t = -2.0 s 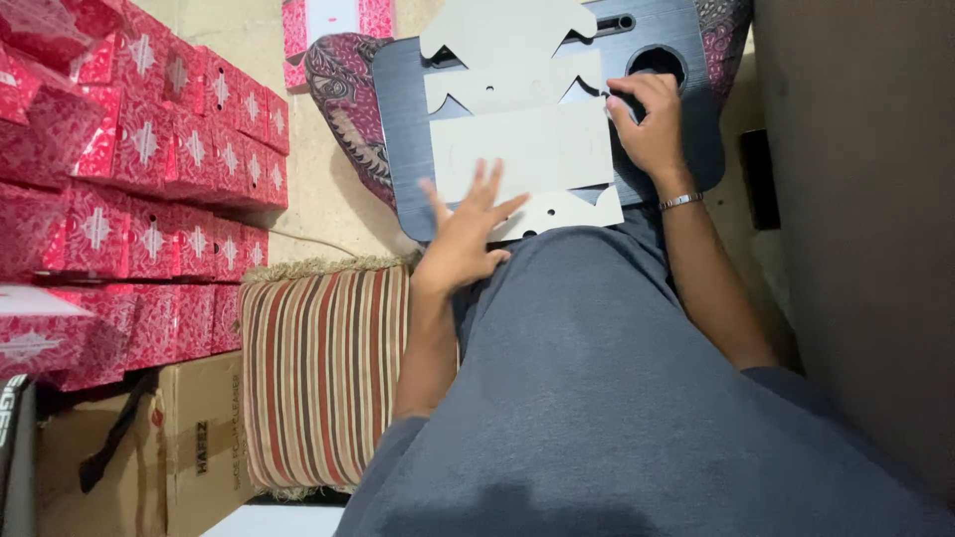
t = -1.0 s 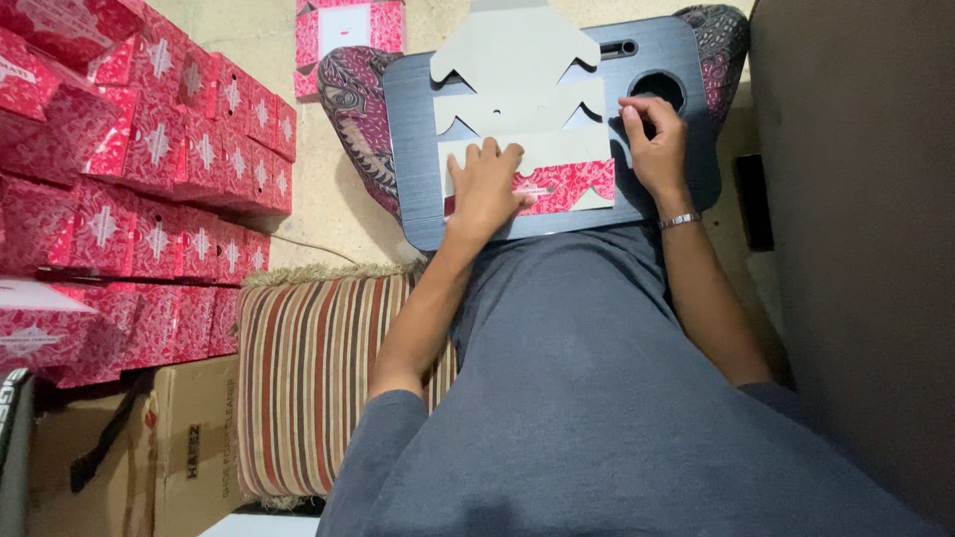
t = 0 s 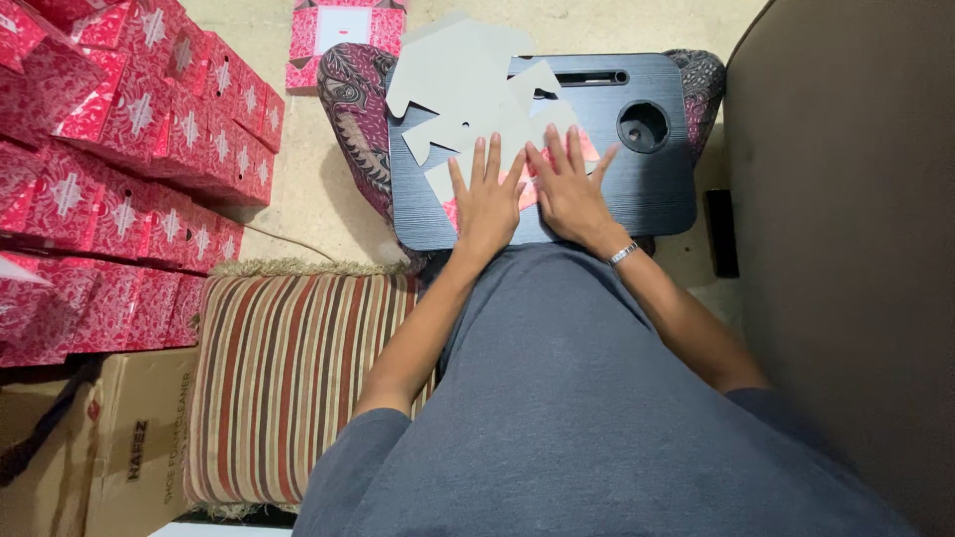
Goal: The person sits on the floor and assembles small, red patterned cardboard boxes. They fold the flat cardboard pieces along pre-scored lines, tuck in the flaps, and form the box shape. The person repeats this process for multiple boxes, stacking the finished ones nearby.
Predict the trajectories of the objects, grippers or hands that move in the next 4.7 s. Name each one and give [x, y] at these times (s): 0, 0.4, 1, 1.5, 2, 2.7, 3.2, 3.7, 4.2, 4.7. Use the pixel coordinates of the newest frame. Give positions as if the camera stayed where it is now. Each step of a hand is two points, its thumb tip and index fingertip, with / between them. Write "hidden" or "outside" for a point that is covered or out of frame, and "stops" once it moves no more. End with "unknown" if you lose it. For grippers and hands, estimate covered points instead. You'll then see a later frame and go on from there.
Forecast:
left hand: [523, 184]/[522, 152] [516, 182]/[515, 148] [503, 218]/[517, 175] [520, 200]/[490, 161] [515, 220]/[536, 219] [524, 238]/[517, 207] [536, 185]/[539, 146] stops
right hand: [540, 183]/[528, 147] [527, 193]/[525, 150] [561, 175]/[564, 134] [540, 195]/[558, 142] [570, 195]/[578, 191] [554, 205]/[551, 193] [560, 196]/[555, 192] [559, 200]/[559, 205] [554, 192]/[556, 197] [554, 189]/[556, 195]

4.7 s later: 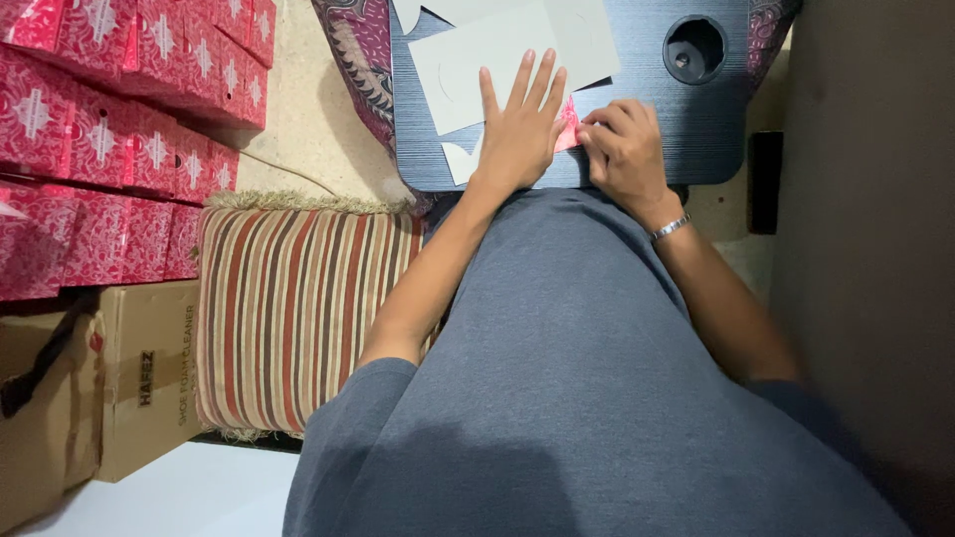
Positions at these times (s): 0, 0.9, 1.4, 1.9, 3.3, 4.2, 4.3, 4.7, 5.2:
red patterned cardboard box blank: [494, 36] [494, 33] [491, 38] [487, 39] [485, 44] [486, 41] [486, 43] [494, 64] [496, 115]
left hand: [564, 120]/[563, 70] [567, 121]/[560, 71] [563, 141]/[534, 62] [562, 137]/[551, 77] [566, 133]/[548, 81] [562, 134]/[549, 76] [563, 134]/[550, 80] [557, 153]/[560, 109] [522, 152]/[545, 103]
right hand: [582, 128]/[584, 134] [578, 103]/[570, 105] [564, 131]/[571, 103] [573, 126]/[564, 112] [543, 37]/[543, 28] [560, 177]/[568, 114] [560, 186]/[568, 120] [563, 183]/[566, 156] [564, 208]/[569, 216]

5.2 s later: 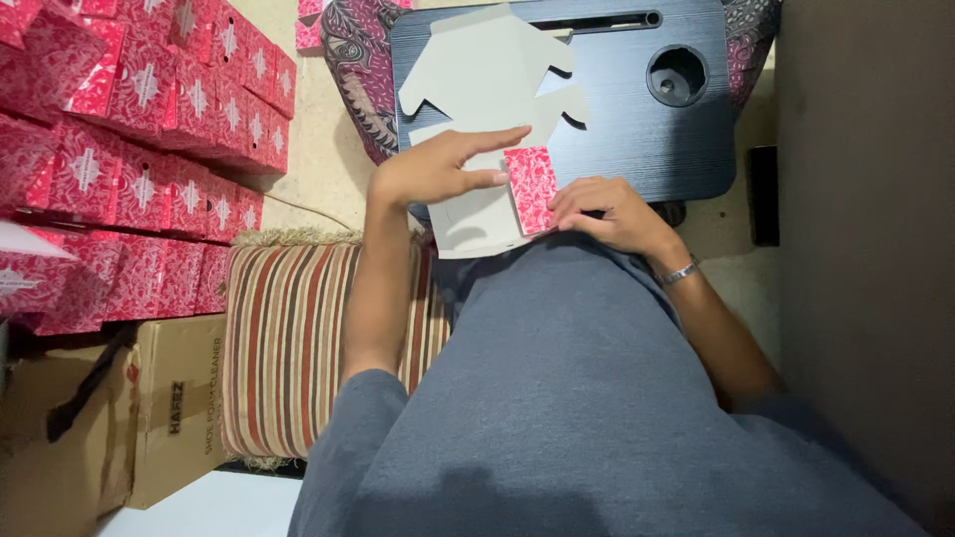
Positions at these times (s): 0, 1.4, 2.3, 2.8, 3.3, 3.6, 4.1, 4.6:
red patterned cardboard box blank: [485, 143] [506, 178] [512, 180] [512, 179] [510, 176] [508, 197] stops
left hand: [509, 175]/[530, 130] [557, 182]/[536, 90] [533, 150]/[529, 103] [533, 149]/[526, 103] [537, 152]/[523, 88] [547, 179]/[512, 99] [543, 175]/[532, 111] [545, 180]/[520, 104]
right hand: [555, 225]/[561, 232] [547, 176]/[535, 167] [557, 178]/[552, 161] [545, 151]/[542, 136] [568, 180]/[555, 169] [557, 144]/[576, 93] [539, 174]/[535, 131] [545, 150]/[536, 120]

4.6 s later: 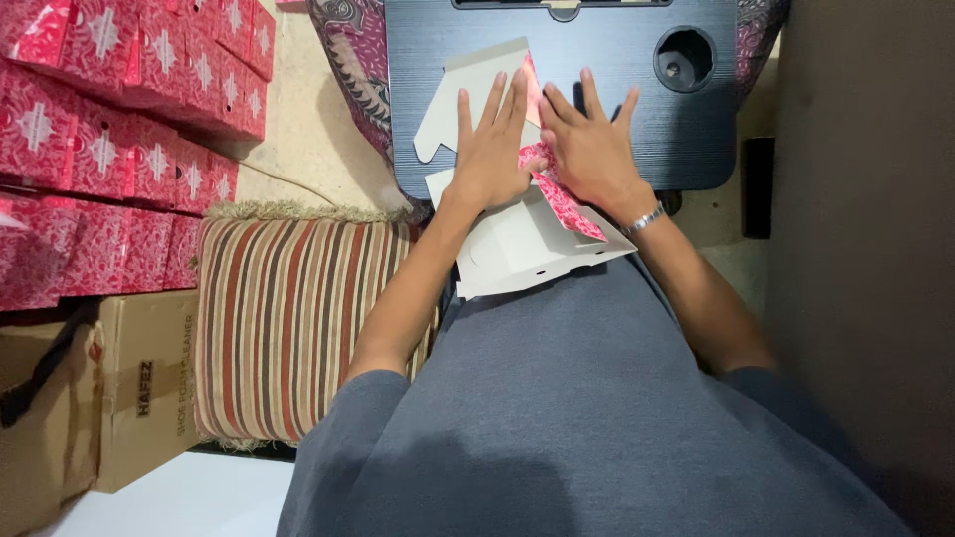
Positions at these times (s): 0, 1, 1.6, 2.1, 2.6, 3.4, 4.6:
red patterned cardboard box blank: [509, 176] [508, 180] [514, 161] [493, 152] [496, 127] [486, 68] [503, 25]
left hand: [545, 163]/[524, 80] [548, 150]/[520, 79] [555, 132]/[530, 59] [485, 72]/[423, 1] outside [498, 217]/[480, 217] [470, 151]/[471, 136]
right hand: [548, 131]/[540, 99] [544, 142]/[535, 115] [602, 180]/[559, 152] [549, 217]/[530, 175] [555, 209]/[532, 183] [530, 160]/[541, 104] [535, 140]/[552, 83]

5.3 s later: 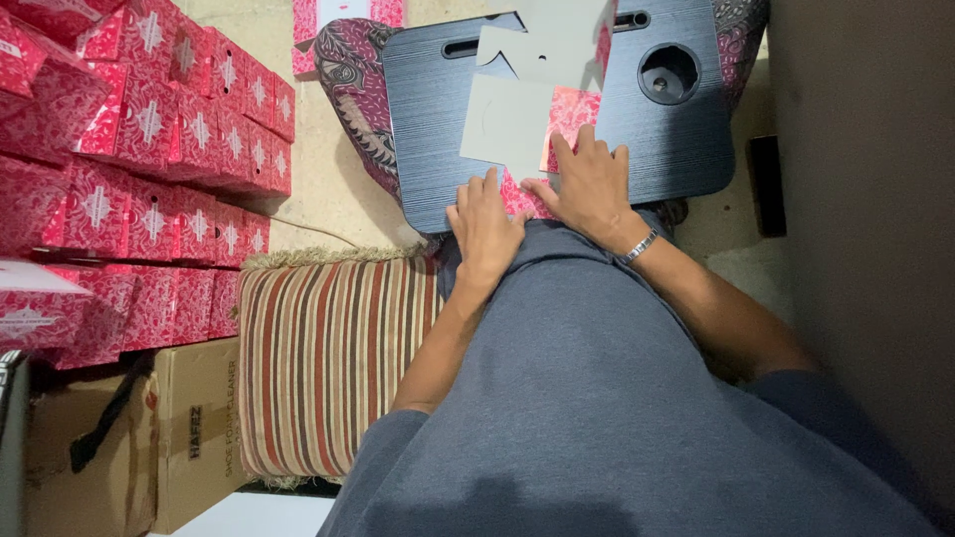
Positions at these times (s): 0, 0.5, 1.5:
red patterned cardboard box blank: [548, 81] [512, 70] [491, 73]
left hand: [532, 216]/[495, 173] [515, 207]/[513, 190] [511, 139]/[515, 104]
right hand: [525, 188]/[557, 138] [542, 160]/[543, 128] [527, 177]/[514, 160]

